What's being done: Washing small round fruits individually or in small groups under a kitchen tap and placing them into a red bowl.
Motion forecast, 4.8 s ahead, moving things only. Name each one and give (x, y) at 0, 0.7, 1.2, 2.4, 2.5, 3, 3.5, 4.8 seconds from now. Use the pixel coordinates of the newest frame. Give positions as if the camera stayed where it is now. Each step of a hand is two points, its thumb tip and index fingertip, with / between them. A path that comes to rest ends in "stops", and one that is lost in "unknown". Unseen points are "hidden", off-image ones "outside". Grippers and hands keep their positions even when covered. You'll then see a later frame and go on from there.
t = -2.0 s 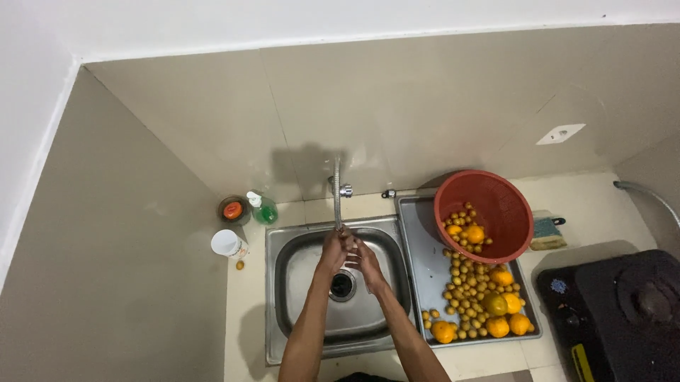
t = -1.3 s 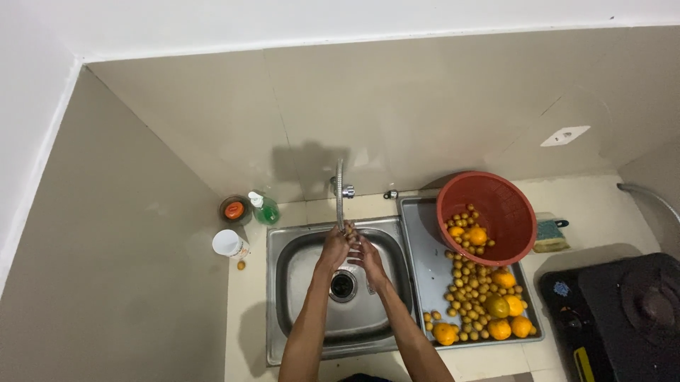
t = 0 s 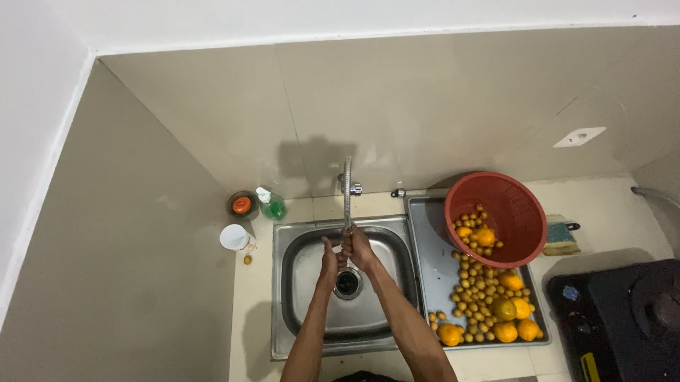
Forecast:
small round yellow-brown fruit: (347, 236) (346, 238) (347, 237) hidden hidden (345, 234) (393, 253) hidden
left hand: (323, 237)/(342, 242) (326, 237)/(341, 240) (329, 236)/(341, 239) (336, 233)/(340, 233) (336, 235)/(340, 234) (338, 236)/(339, 234) (366, 267)/(363, 265) (391, 303)/(391, 300)
right hand: (347, 224)/(348, 236) (347, 226)/(344, 232) (349, 223)/(348, 235) (348, 225)/(337, 235) (342, 230)/(337, 233) (339, 228)/(337, 239) (391, 257)/(389, 249) (457, 280)/(462, 270)

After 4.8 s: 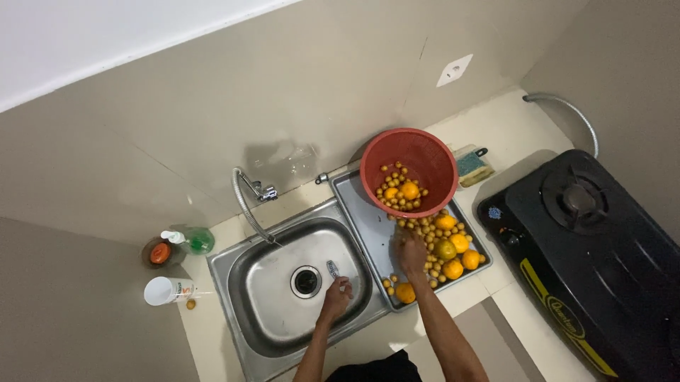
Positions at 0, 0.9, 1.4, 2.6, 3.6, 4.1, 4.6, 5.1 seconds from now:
small round yellow-brown fruit: hidden (311, 228) (273, 240) (270, 242) (262, 244) (275, 239) (278, 235) (270, 238)
left hand: (349, 283)/(350, 279) (307, 273)/(309, 270) (276, 281)/(276, 276) (268, 260)/(274, 254) (258, 249)/(270, 240) (279, 235)/(278, 233) (279, 229)/(276, 236) (262, 232)/(268, 239)
right hand: (398, 238)/(400, 227) (309, 233)/(309, 224) (271, 234)/(274, 238) (268, 236)/(274, 239) (258, 243)/(260, 244) (275, 249)/(274, 232) (286, 246)/(286, 233) (282, 243)/(277, 232)

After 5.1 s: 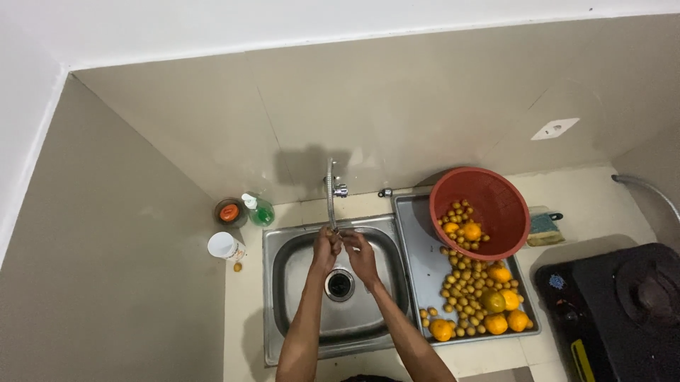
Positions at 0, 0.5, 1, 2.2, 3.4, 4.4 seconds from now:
left hand: (327, 226)/(331, 235) (325, 218)/(338, 228) (341, 223)/(345, 226) (315, 240)/(332, 244) (318, 237)/(334, 241) (320, 236)/(332, 240)
right hand: (346, 242)/(344, 231) (346, 233)/(340, 225) (338, 233)/(334, 228) (340, 221)/(336, 233) (337, 226)/(335, 233) (337, 231)/(336, 235)

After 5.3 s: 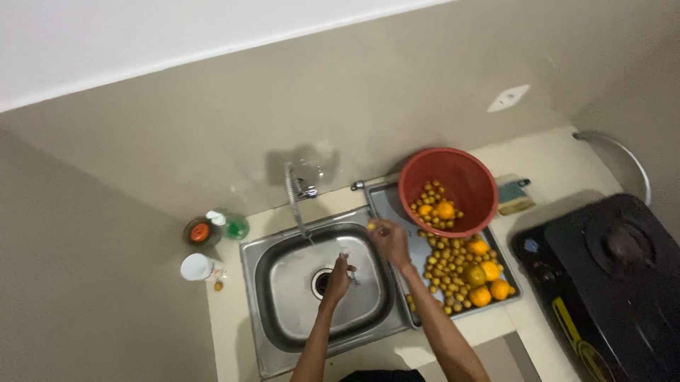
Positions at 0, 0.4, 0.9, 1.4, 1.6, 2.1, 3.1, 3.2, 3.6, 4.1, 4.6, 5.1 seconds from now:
small round yellow-brown fruit: (371, 226) (442, 205) hidden hidden hidden hidden hidden hidden hidden hidden hidden hidden
small round yellow-brown fruit: hidden hidden hidden hidden hidden (355, 243) (299, 238) (301, 239) (303, 243) (304, 237) (308, 233) (306, 240)
left hand: (339, 254)/(349, 255) (389, 286)/(390, 287) (389, 288)/(391, 288) (379, 289)/(382, 287) (373, 287)/(375, 285) (335, 278)/(339, 276) (305, 271)/(311, 268) (294, 262)/(303, 258) (303, 239)/(302, 248) (302, 229)/(300, 239) (310, 230)/(310, 222) (296, 228)/(302, 231)
right hand: (368, 230)/(370, 223) (444, 209)/(443, 198) (434, 258)/(437, 249) (430, 265)/(429, 258) (426, 261)/(426, 262) (351, 245)/(351, 238) (301, 235)/(300, 237) (301, 240)/(303, 234) (309, 251)/(312, 231) (351, 310)/(354, 306) (349, 315)/(356, 314) (349, 313)/(357, 317)

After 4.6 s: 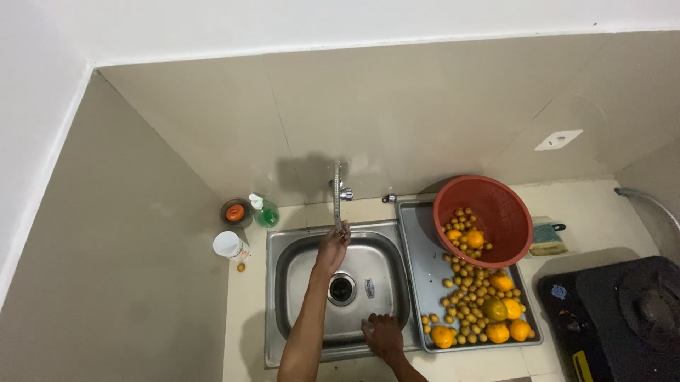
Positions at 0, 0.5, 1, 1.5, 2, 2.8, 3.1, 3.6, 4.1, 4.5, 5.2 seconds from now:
left hand: (344, 229)/(345, 222) (331, 224)/(336, 228) (336, 226)/(340, 228) (341, 227)/(343, 222) (345, 234)/(350, 223) (344, 229)/(352, 221) (329, 222)/(343, 215) (331, 231)/(334, 231) (339, 232)/(344, 224) (346, 231)/(345, 228) (331, 226)/(345, 230)
right hand: (362, 322)/(368, 323) (362, 320)/(370, 326) (361, 321)/(369, 323) (363, 322)/(372, 322) (365, 320)/(373, 322) (365, 321)/(373, 323) (364, 320)/(371, 324) (361, 321)/(370, 323) (360, 324)/(369, 326) (364, 279)/(360, 278) (341, 236)/(335, 229)

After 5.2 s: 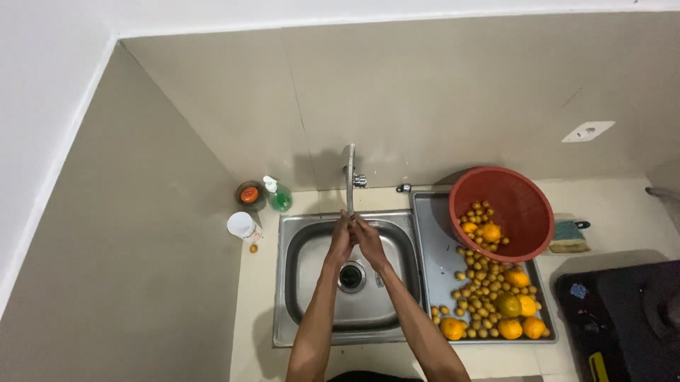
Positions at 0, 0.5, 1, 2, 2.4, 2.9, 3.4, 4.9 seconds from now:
small round yellow-brown fruit: (352, 223) (410, 225) (470, 227) hidden hidden hidden hidden hidden
small round yellow-brown fruit: (460, 276) (460, 276) (460, 276) (456, 270) (436, 267) (355, 225) (351, 224) (349, 226)
left hand: (343, 212)/(357, 217) (342, 226)/(359, 235) (368, 270)/(376, 281) (371, 291)/(377, 301) (356, 289)/(364, 297) (347, 291)/(353, 295) (350, 289)/(358, 294) (353, 222)/(351, 227)
right hand: (352, 222)/(347, 215) (358, 218)/(351, 227) (460, 225)/(463, 219) (459, 275)/(459, 265) (438, 267)/(435, 274) (358, 223)/(351, 228) (351, 219)/(353, 224) (360, 234)/(362, 222)

